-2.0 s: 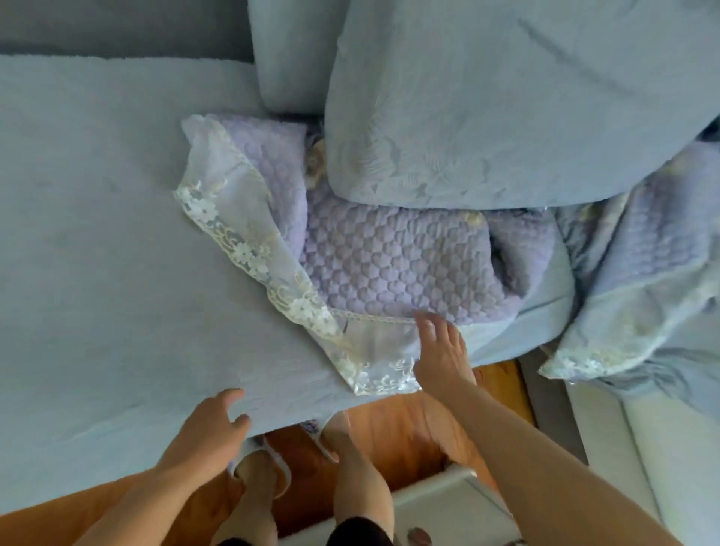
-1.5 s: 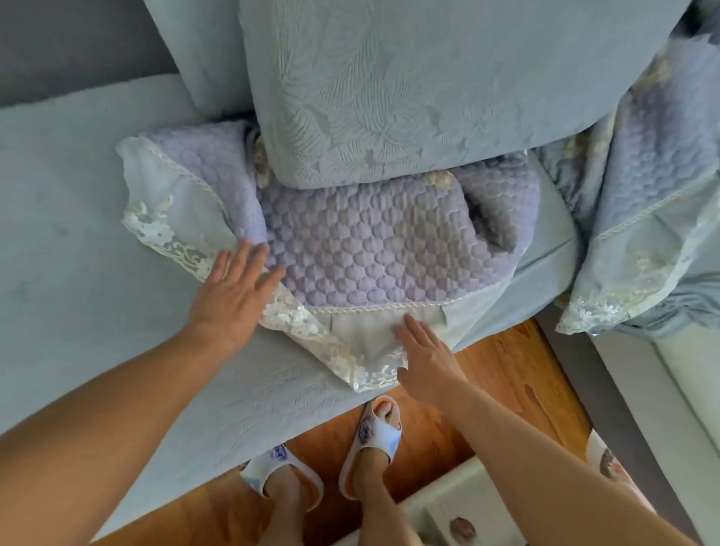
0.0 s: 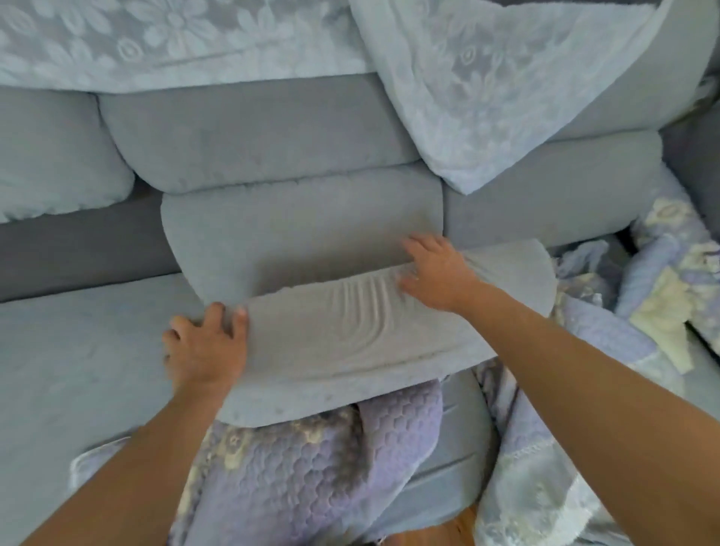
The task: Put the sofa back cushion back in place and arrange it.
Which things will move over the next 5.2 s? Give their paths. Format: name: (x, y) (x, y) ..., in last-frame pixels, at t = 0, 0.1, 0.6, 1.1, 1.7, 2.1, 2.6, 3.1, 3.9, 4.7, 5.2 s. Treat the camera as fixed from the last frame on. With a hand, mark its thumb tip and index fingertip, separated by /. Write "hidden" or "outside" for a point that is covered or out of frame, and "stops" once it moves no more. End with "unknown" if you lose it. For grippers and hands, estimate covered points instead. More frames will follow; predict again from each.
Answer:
grey sofa back cushion: (377, 332) (386, 354) (415, 415) outside outside (653, 368) stops
grey sofa back cushion: (302, 231) (302, 231) (302, 231) (302, 231) (302, 231) (302, 231) (310, 236) (311, 263) (342, 361) outside outside
left hand: (239, 313)/(221, 316) (240, 356)/(214, 355) (201, 398)/(207, 394) (704, 302)/(650, 279) (532, 459)/(522, 461) (263, 375)/(255, 380) (177, 187)/(182, 197) (194, 274)/(180, 294) (243, 526)/outside (414, 239)/(408, 220) outside
right hand: (400, 283)/(404, 241) (402, 338)/(395, 281) (468, 363)/(473, 364) outside outside/(718, 392) (395, 289)/(396, 270) (321, 225)/(330, 193) (332, 256)/(351, 229) (383, 334)/(399, 357) outside unknown

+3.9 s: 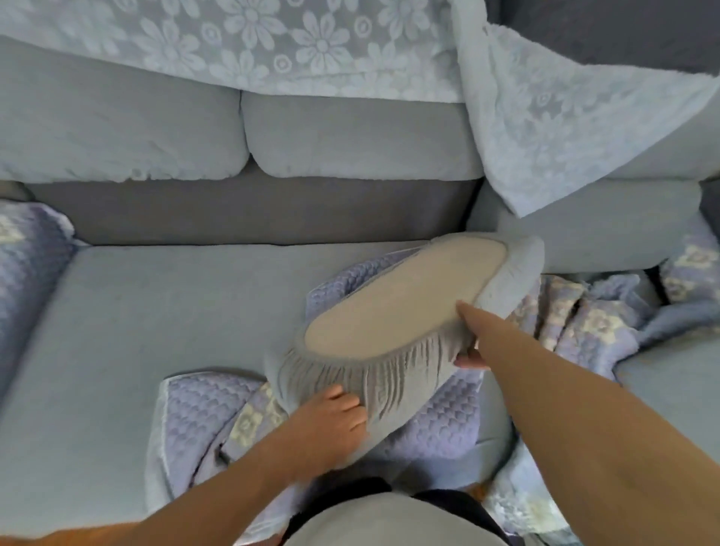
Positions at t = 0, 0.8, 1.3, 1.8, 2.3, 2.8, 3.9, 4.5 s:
grey sofa back cushion: (405, 332) outside outside outside hidden hidden hidden hidden
lavender quilted seat cover with lace trim: (422, 428) (422, 428) (422, 428) (422, 428) (422, 428) (349, 387) (384, 402) (214, 363)
left hand: (341, 428)/(341, 443) (525, 234)/(515, 222) outside (650, 485)/(634, 460) (307, 454)/(298, 436) (248, 396)/(240, 369) (297, 469)/(295, 472) (24, 364)/outside
right hand: (448, 312)/(456, 333) outside outside outside (525, 382)/(526, 382) (312, 343)/(309, 338) (383, 364)/(373, 333) (263, 279)/(275, 252)

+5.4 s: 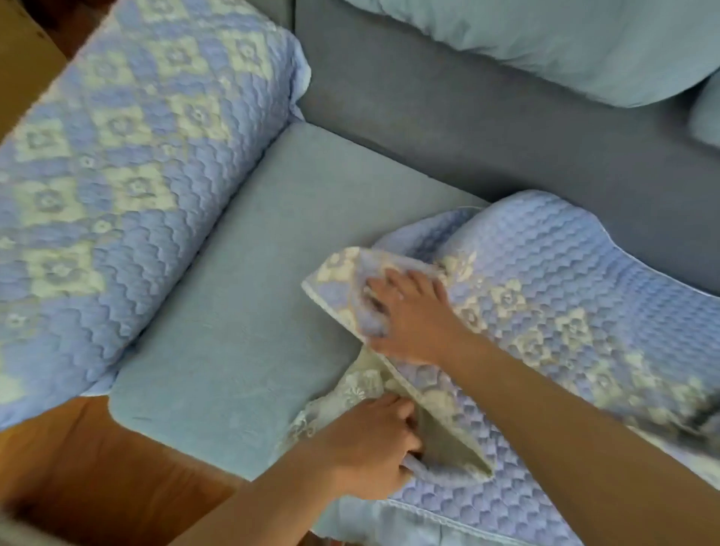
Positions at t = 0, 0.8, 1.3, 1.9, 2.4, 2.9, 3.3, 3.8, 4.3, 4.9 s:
lavender quilted seat cover with lace trim: (540, 355) outside outside outside outside (268, 368) (299, 372) (408, 325) (408, 325) (615, 416)
left hand: (403, 462)/(404, 461) outside outside outside (17, 539)/outside (105, 422)/(89, 388) (98, 421)/(120, 361) outside/(410, 504) outside outside
right hand: (369, 329)/(373, 276) outside outside/(589, 504) outside (568, 145)/(532, 167) (244, 289)/(273, 254) (351, 405)/(361, 368) outside outside outside

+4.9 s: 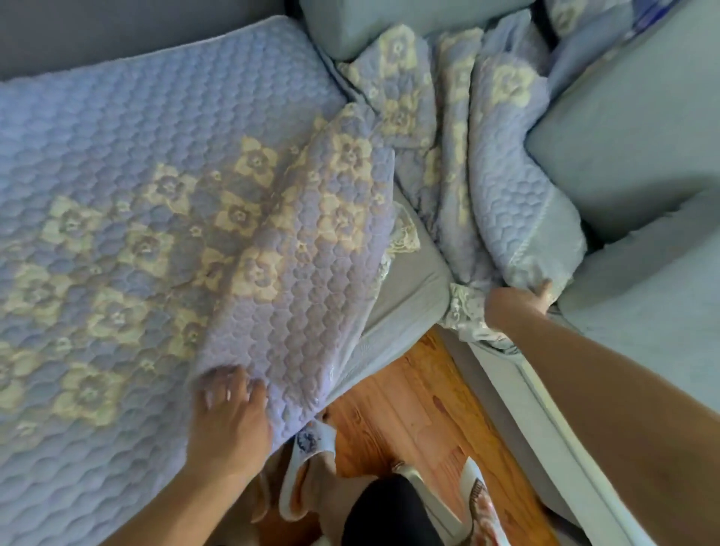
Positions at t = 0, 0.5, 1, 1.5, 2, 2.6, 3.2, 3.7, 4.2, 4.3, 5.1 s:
lavender quilted seat cover with lace trim: (180, 253) (215, 252) (274, 260) (254, 247) (258, 240) (203, 272) outside outside outside outside outside
left hand: (253, 437)/(246, 402) (357, 398)/(350, 357) (389, 411)/(373, 384) (326, 379)/(310, 352) (331, 355)/(317, 322) (316, 345)/(305, 322) outside outside outside outside outside
right hand: (499, 316)/(501, 309) (387, 236)/(387, 244) (520, 325)/(519, 300) (454, 226)/(434, 252) (420, 255)/(424, 227) (391, 250)/(384, 227) outside outside outside outside outside

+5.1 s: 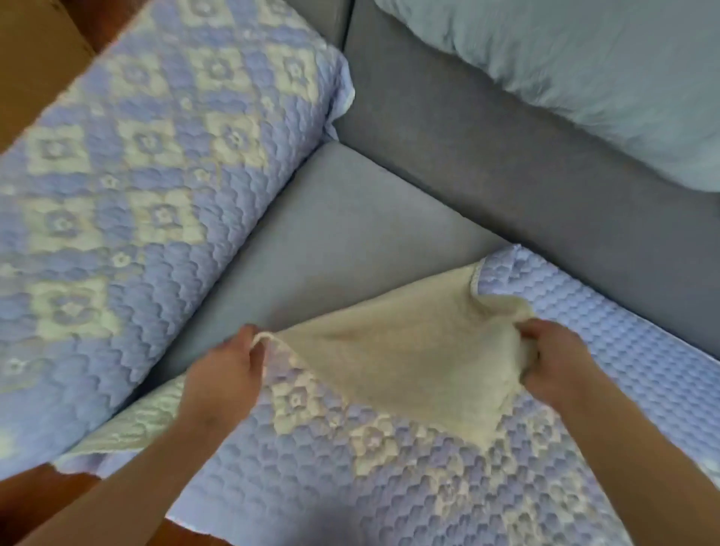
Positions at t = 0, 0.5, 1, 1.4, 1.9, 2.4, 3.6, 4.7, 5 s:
lavender quilted seat cover with lace trim: (450, 411) (361, 343) (348, 334) (359, 321) (357, 330) (338, 354) (328, 370) (336, 360) (354, 335)
left hand: (260, 343)/(254, 338) (271, 378)/(268, 336) (244, 323)/(223, 296) (246, 309)/(223, 295) (253, 327)/(224, 300) (176, 418)/(137, 392) (112, 407)/(138, 424) (207, 366)/(178, 350) (237, 301)/(208, 300)
right hand: (509, 330)/(500, 323) (335, 256)/(346, 227) (303, 208)/(304, 182) (306, 177)/(303, 153) (269, 219)/(267, 199) (241, 323)/(225, 298) (169, 362)/(185, 333) (231, 313)/(220, 284) (293, 216)/(303, 195)

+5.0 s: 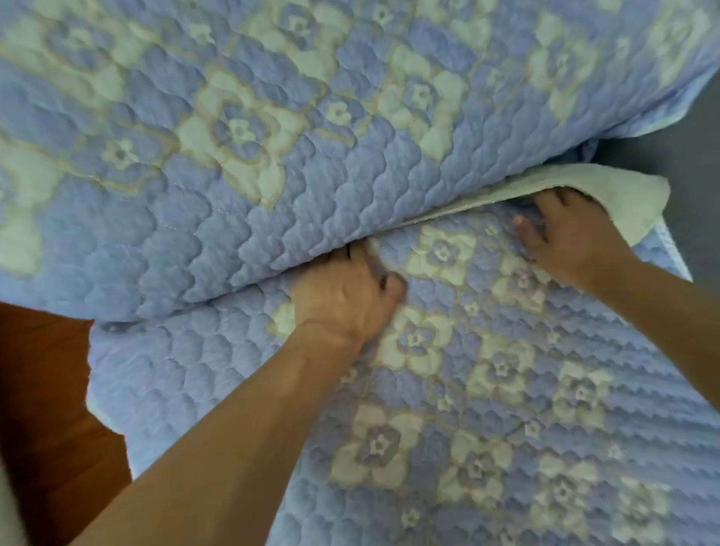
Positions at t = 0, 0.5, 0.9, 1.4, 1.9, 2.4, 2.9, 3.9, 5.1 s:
lavender quilted seat cover with lace trim: (472, 405) (501, 371) (492, 362) (498, 337) (495, 313) (519, 316) (514, 301) (517, 297) (516, 304)
left hand: (391, 271)/(352, 246) (459, 232)/(411, 186) unknown
right hand: (524, 214)/(541, 198) (553, 176)/(557, 155) (537, 167)/(536, 163) (555, 157)/(542, 169) (551, 156)/(553, 153) (569, 159)/(564, 179) (543, 154)/(537, 148) (531, 158)/(523, 149) (550, 162)/(540, 171)

